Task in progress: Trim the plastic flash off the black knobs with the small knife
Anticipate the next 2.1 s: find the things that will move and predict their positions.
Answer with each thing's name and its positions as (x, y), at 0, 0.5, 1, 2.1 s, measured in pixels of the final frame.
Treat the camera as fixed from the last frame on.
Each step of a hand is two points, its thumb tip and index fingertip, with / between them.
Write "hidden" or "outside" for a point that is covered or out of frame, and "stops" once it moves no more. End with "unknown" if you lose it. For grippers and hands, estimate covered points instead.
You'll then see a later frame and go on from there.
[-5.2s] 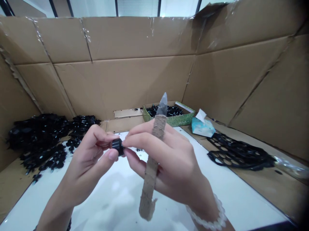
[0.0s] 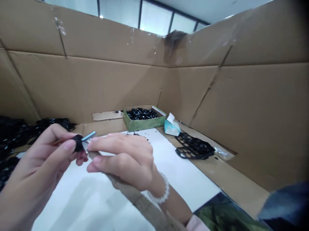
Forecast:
black knob with metal bolt: (79, 142) (82, 140) (67, 154) (65, 156)
small knife with wrapped handle: (127, 189) (135, 192) (105, 207) (90, 209)
left hand: (78, 141)/(76, 141) (79, 140)/(78, 147) (63, 153)/(64, 160) (63, 164)/(60, 165)
right hand: (94, 165)/(95, 165) (98, 162)/(100, 170) (89, 183)/(79, 198) (79, 183)/(70, 203)

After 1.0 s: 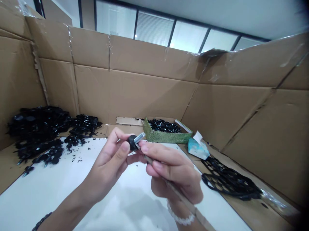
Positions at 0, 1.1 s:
small knife with wrapped handle: (170, 184) (153, 184)
left hand: (131, 141)/(131, 146) (129, 149)/(125, 149)
right hand: (151, 166)/(149, 173) (142, 165)/(138, 176)

